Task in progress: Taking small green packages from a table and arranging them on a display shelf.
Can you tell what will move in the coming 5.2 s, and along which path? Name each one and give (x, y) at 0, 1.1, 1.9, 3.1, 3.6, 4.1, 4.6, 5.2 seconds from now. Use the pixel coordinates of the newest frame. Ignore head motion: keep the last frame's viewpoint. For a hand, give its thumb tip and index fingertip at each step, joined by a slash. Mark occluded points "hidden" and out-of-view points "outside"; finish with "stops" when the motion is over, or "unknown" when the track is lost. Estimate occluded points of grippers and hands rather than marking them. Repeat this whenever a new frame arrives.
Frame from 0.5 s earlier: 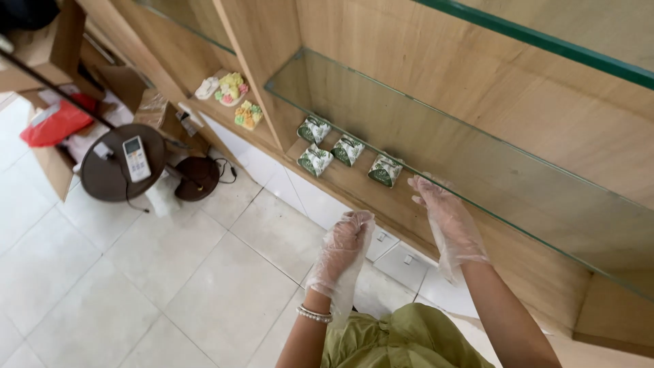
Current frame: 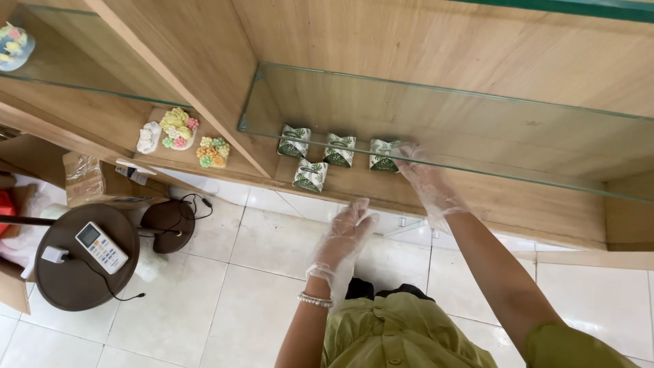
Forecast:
small green and white package: (385, 155) (451, 237) outside outside outside outside outside outside
left hand: (374, 216)/(366, 198) (455, 241)/(450, 211) outside outside outside outside outside outside
right hand: (395, 157)/(394, 153) (488, 227)/(478, 225) outside outside outside outside outside unknown

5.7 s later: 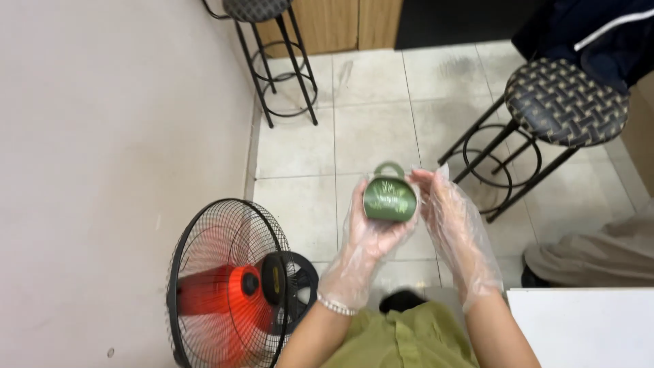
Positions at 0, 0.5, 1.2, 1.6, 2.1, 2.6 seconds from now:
small green and white package: (389, 196) (440, 64) outside outside outside outside
left hand: (364, 182)/(396, 181) (421, 52)/(444, 55) outside outside outside outside
right hand: (441, 177)/(414, 177) (461, 44)/(451, 44) outside outside outside outside

